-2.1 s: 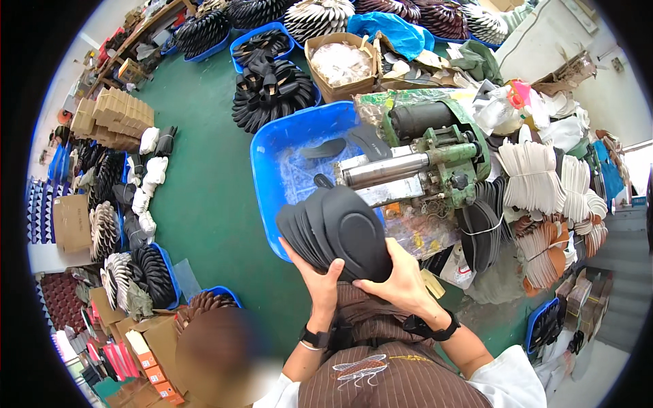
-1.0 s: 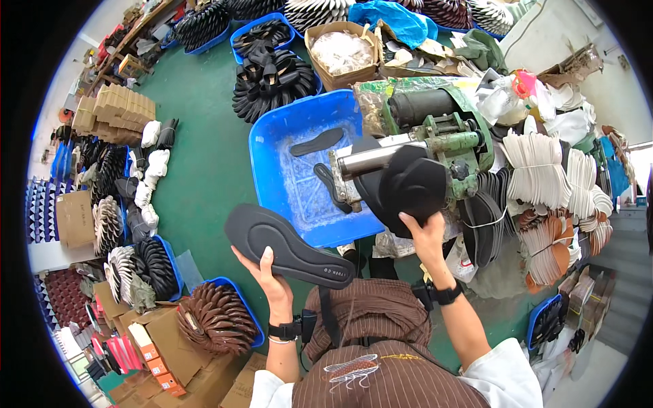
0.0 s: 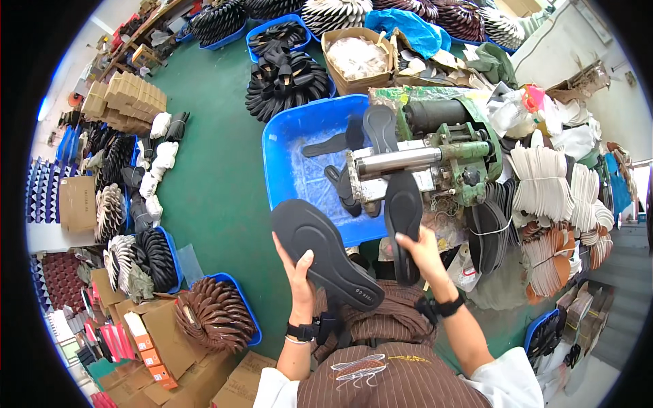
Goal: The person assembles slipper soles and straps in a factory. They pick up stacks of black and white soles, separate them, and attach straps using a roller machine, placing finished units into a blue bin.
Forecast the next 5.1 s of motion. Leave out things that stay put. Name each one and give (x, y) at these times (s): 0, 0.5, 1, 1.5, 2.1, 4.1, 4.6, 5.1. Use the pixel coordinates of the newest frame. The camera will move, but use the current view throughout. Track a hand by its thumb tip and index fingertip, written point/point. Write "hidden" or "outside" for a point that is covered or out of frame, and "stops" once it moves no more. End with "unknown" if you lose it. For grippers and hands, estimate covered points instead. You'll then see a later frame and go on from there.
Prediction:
stack of black insoles: (321, 253) (353, 232) (319, 227) (307, 255) (346, 240) (337, 231) (328, 241) (349, 245)
left hand: (308, 254)/(281, 231) (352, 261)/(320, 223) (324, 245)/(301, 223) (277, 262)/(308, 232) (348, 264)/(341, 237) (365, 262)/(334, 230) (333, 261)/(337, 233) (355, 270)/(351, 240)
right hand: (395, 237)/(394, 232) (364, 267)/(382, 234) (411, 246)/(424, 219) (412, 241)/(426, 212) (397, 213)/(393, 214) (363, 254)/(362, 229) (406, 240)/(412, 219) (398, 215)/(392, 215)

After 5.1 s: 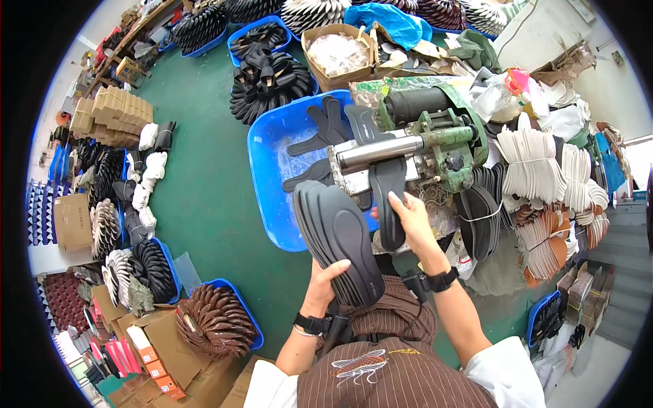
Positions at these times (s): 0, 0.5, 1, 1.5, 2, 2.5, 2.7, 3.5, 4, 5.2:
stack of black insoles: (337, 240) (344, 238) (341, 239) (343, 240) (348, 235) (351, 231) (347, 237) (358, 210) hidden hidden
left hand: (344, 264)/(339, 235) (362, 258)/(351, 232) (364, 255)/(354, 231) (344, 243)/(351, 230) (344, 238)/(349, 229) (360, 237)/(353, 229) (359, 236)/(354, 233) (354, 238)/(347, 226) (428, 238)/(411, 225) (507, 246)/(491, 208)
right hand: (385, 206)/(379, 206) (372, 231)/(373, 232) (394, 220)/(394, 221) (395, 193)/(395, 194) (376, 213)/(379, 210) (373, 236)/(377, 233) (399, 198)/(400, 199) (363, 210)/(365, 208) (472, 215)/(486, 201) (509, 236)/(506, 204)

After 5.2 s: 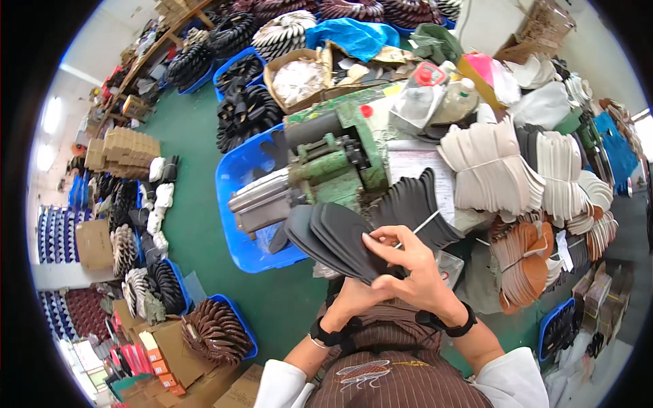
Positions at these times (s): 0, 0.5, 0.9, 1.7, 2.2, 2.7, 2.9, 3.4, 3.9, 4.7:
small stack of black insoles: (339, 241) (262, 249) (225, 259) (252, 253) (242, 253) (244, 258) (255, 256) (281, 204) hidden hidden
left hand: (401, 285)/(382, 239) (284, 268)/(277, 263) (243, 270)/(245, 262) (262, 278)/(264, 273) (255, 268)/(263, 267) (240, 263)/(260, 260) (249, 264)/(266, 256) (229, 264)/(218, 255) (238, 292)/(235, 286) (230, 286)/(232, 283)
right hand: (371, 279)/(371, 239) (287, 283)/(292, 261) (306, 272)/(306, 253) (278, 260)/(279, 266) (287, 257)/(289, 257) (295, 241)/(296, 244) (261, 262)/(262, 257) (287, 239)/(288, 237) (310, 212)/(323, 207) (287, 201)/(301, 198)

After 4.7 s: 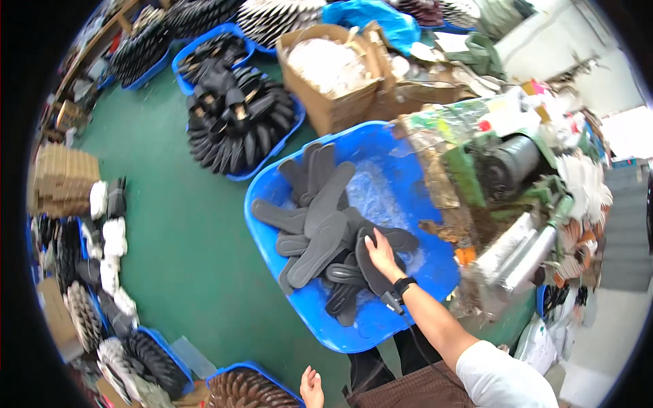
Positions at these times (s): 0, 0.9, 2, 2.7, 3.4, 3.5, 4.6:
banded bundle of black insoles: hidden (540, 245) (613, 257) (600, 258) (561, 273) (555, 268) (528, 241)
thick stack of black insoles: hidden hidden hidden hidden (595, 235) (596, 235) (567, 313)
left hand: (316, 377)/(309, 369) (514, 308)/(514, 289) (575, 309)/(569, 271) (575, 311)/(574, 277) (553, 303)/(550, 276) (550, 299)/(544, 271) (570, 344)/(521, 320)
right hand: (364, 239)/(374, 229) (517, 257)/(510, 255) (599, 288)/(599, 226) (589, 282)/(588, 233) (610, 235)/(600, 224) (610, 238)/(601, 227) (579, 343)/(579, 290)

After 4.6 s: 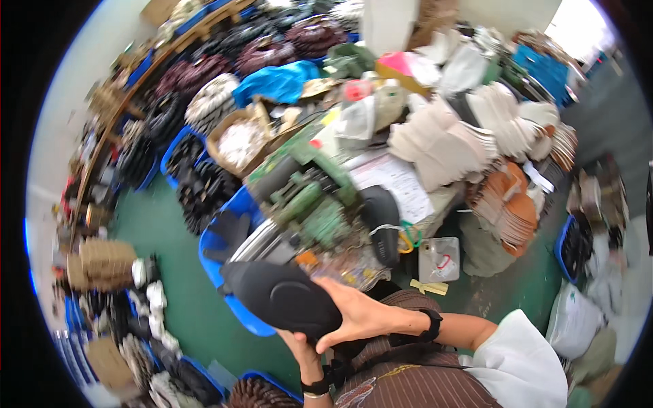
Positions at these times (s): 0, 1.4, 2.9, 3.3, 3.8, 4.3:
thick stack of black insoles: (283, 298) (237, 333) (258, 319) (251, 336) (244, 344) (257, 330)
left hand: (297, 335)/(278, 300) (235, 340)/(218, 335) (271, 335)/(243, 324) (241, 343)/(246, 321) (237, 357)/(255, 325) (273, 344)/(266, 322)
right hand: (318, 343)/(309, 278) (314, 290)/(310, 273) (276, 335)/(282, 305) (310, 309)/(309, 282) (305, 289)/(304, 269) (277, 297)/(280, 293)

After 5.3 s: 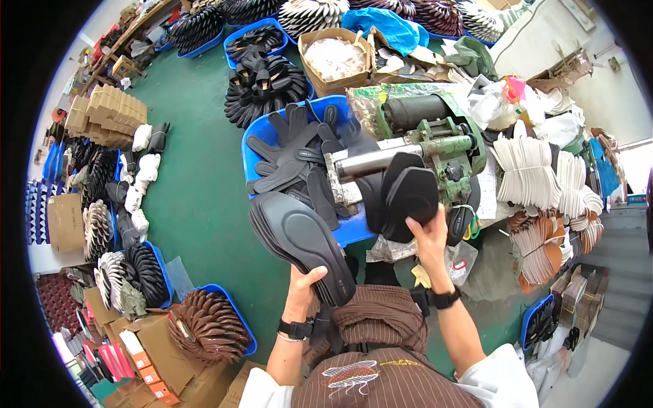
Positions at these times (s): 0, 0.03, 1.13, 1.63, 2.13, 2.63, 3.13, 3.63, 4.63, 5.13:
thick stack of black insoles: (302, 245) (301, 246) (332, 242) (341, 240) (336, 241) (340, 240) (336, 245) (342, 243) hidden hidden
left hand: (325, 267)/(322, 241) (323, 268)/(321, 241) (359, 268)/(347, 241) (364, 264)/(350, 236) (354, 260)/(349, 239) (352, 257)/(351, 241) (348, 252)/(355, 240) (350, 246)/(361, 236) (371, 254)/(374, 245) (301, 275)/(301, 268)
right hand: (401, 226)/(412, 204) (403, 232)/(414, 209) (376, 229)/(372, 224) (377, 240)/(380, 236) (397, 213)/(402, 219) (379, 219)/(379, 224) (386, 231)/(387, 228) (402, 215)/(403, 213) (386, 240)/(383, 236) (335, 240)/(334, 236)

